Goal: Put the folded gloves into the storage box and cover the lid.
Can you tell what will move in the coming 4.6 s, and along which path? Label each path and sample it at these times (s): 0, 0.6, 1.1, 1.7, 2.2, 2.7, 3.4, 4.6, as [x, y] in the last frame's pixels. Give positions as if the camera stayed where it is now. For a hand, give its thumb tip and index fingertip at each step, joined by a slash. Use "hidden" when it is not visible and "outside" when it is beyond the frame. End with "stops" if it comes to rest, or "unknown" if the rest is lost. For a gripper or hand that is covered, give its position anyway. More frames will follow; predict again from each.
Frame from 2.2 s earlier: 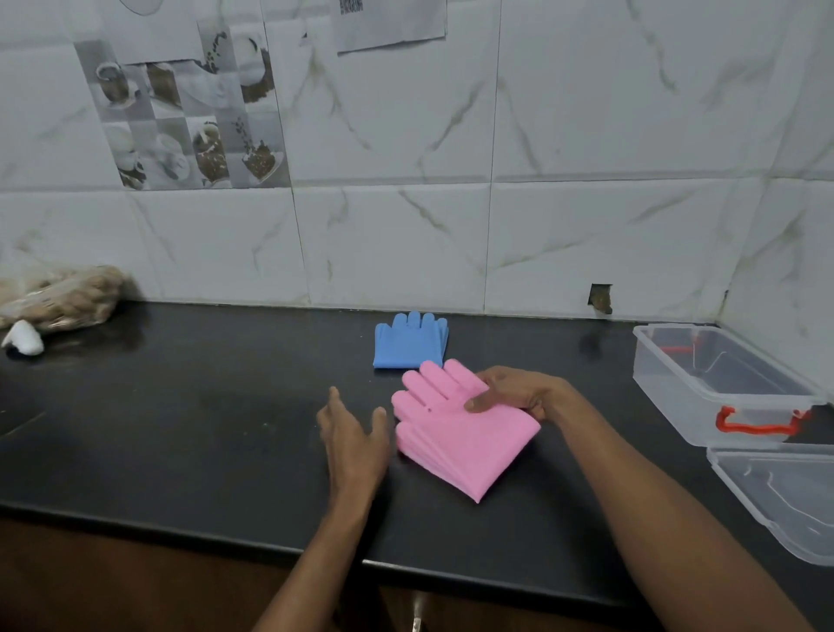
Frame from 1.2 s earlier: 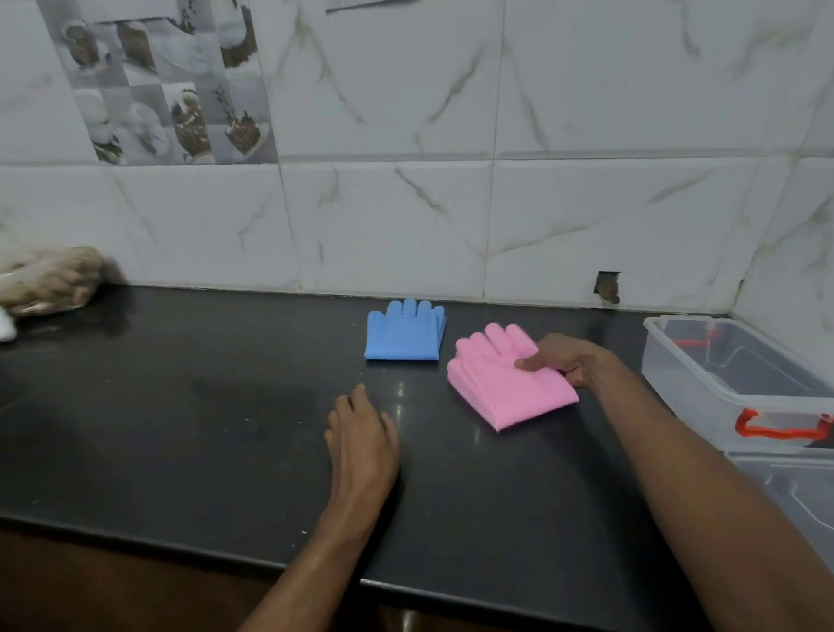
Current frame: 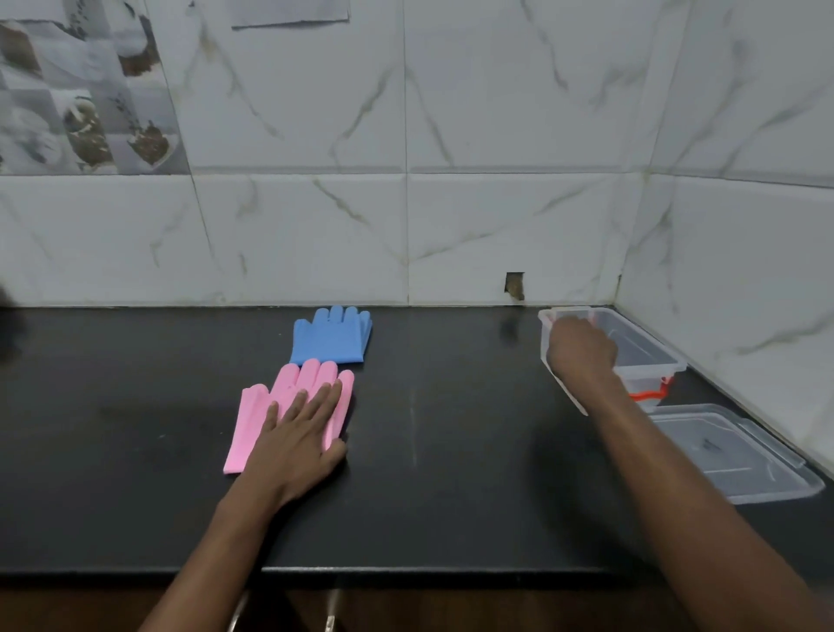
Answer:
folded pink rubber gloves: [287, 417] [298, 418] [305, 416] [313, 409] [307, 417] [449, 332] [471, 369] [475, 393]
clear storage box with red latches: [618, 357] [491, 367] [476, 392] stops
left hand: [339, 435]/[335, 379] [242, 403]/[234, 417] [283, 411]/[242, 399] [296, 408]/[289, 405] [227, 391]/[278, 396] [405, 310]/[404, 310] [417, 355]/[405, 322] [432, 384]/[436, 381]
right hand: [568, 347]/[566, 340] [522, 380]/[494, 364] [496, 408]/[476, 389] [323, 438]/[327, 474] [344, 414]/[343, 392] [501, 337]/[488, 324] [524, 355]/[523, 357] [515, 360]/[510, 361]

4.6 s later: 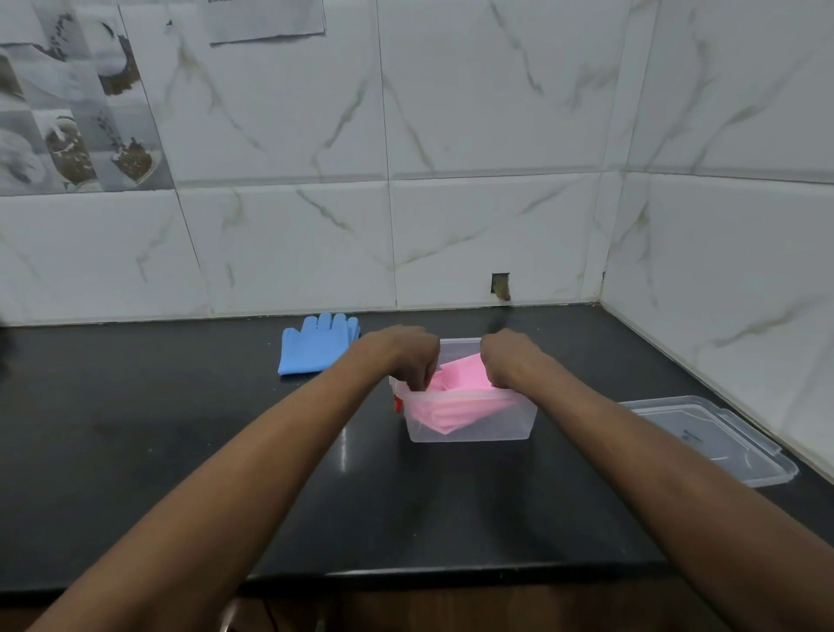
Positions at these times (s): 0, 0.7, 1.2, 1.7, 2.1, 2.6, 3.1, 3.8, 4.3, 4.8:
folded pink rubber gloves: [460, 395] [466, 402] [467, 406] [462, 403] [459, 408] [448, 411] stops
folded blue rubber gloves: [317, 347] [317, 347] [317, 347] [317, 347] [317, 347] [317, 347] [319, 341] [318, 340] [314, 341] [288, 410]
left hand: [417, 388]/[422, 384] [429, 391]/[440, 382] [454, 389]/[457, 377] [432, 371]/[436, 367] [431, 381]/[428, 381] [421, 385]/[417, 386] [301, 363]/[309, 353] [308, 365]/[325, 355] [319, 349]/[320, 352] [304, 399]/[312, 407]
right hand: [498, 360]/[494, 361] [507, 385]/[499, 381] [484, 395]/[487, 382] [488, 389]/[483, 375] [484, 392]/[471, 378] [472, 399]/[461, 387] [460, 369]/[458, 361] [458, 371]/[458, 368] [453, 340]/[450, 343] [316, 364]/[299, 379]

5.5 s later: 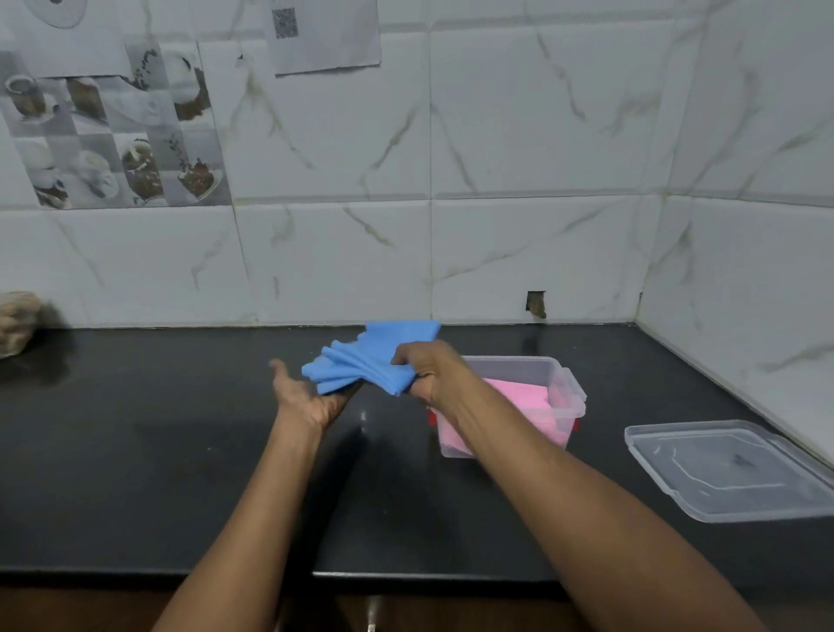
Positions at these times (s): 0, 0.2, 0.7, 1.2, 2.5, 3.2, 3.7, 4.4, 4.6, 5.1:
folded blue rubber gloves: [373, 358] [441, 332] [508, 371] [508, 379] [518, 393] [513, 400] [506, 400] [513, 399] [499, 398] [499, 398]
clear plastic lid: [730, 469] [730, 469] [730, 469] [730, 469] [730, 469] [730, 469] [730, 469] [730, 469] [730, 469] [757, 470]
left hand: [285, 354]/[354, 349] [382, 304]/[404, 321] [460, 365]/[443, 351] [487, 386]/[490, 351] [476, 391]/[469, 393] [492, 412]/[501, 376] [453, 380]/[460, 377] [492, 375]/[481, 364] [447, 373]/[432, 379] [438, 372]/[425, 392]
right hand: [394, 370]/[384, 354] [478, 339]/[468, 330] [540, 373]/[550, 361] [543, 379]/[545, 376] [543, 407]/[518, 364] [544, 413]/[518, 372] [522, 405]/[519, 376] [523, 398]/[517, 366] [619, 383]/[637, 384] [649, 462]/[644, 464]

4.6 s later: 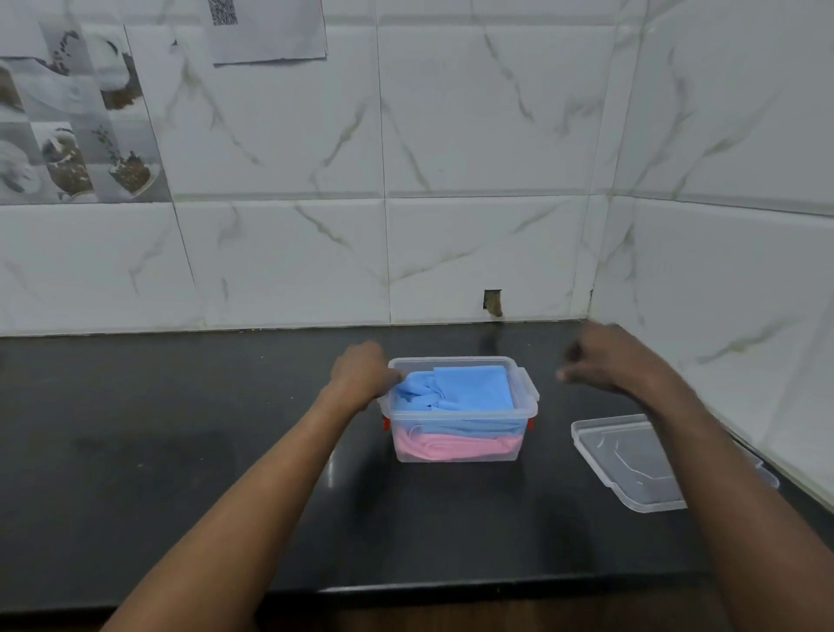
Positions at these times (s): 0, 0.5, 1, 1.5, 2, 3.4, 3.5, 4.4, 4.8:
clear plastic lid: [655, 461] [681, 466] [755, 294] [433, 386] [429, 392] [441, 398] stops
left hand: [395, 375]/[380, 381] [386, 374]/[373, 395] [361, 368]/[384, 403] [375, 356]/[369, 377] [382, 369]/[368, 389] [380, 382]/[384, 387] [379, 382]/[385, 388] [374, 378]/[378, 392] [374, 372]/[371, 375]
right hand: [560, 380]/[577, 380] [590, 456]/[586, 458] [656, 238]/[658, 243] [522, 371]/[520, 369] [525, 381]/[515, 395] [499, 375]/[506, 388] [502, 375]/[505, 386] [508, 373]/[500, 387] [505, 372]/[498, 385]

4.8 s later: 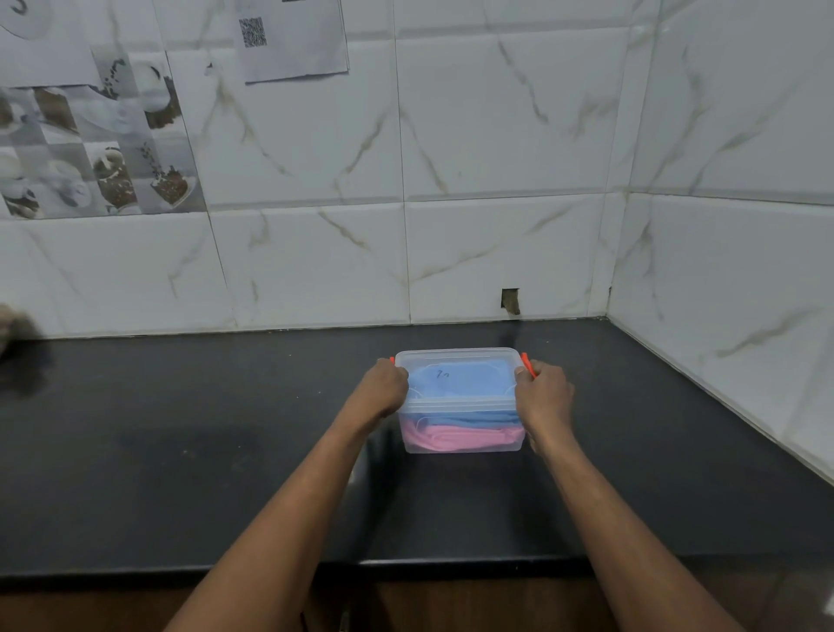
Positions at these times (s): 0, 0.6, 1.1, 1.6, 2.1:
folded pink rubber gloves: [464, 438] [465, 434] [442, 370] [436, 345] [434, 337]
folded blue rubber gloves: [461, 392] [460, 389] [439, 338] [432, 318] [432, 311]
clear storage box with red latches: [463, 412] [462, 410] [439, 353] [434, 330] [432, 322]
clear plastic lid: [461, 377] [460, 374] [437, 328] [431, 307] [430, 300]
left hand: [397, 366]/[393, 370] [435, 412]/[422, 375] [415, 356]/[406, 332] [405, 336]/[404, 313] [404, 328]/[406, 306]
right hand: [522, 366]/[515, 378] [504, 410]/[503, 383] [471, 347]/[468, 332] [471, 326]/[461, 311] [475, 323]/[461, 300]

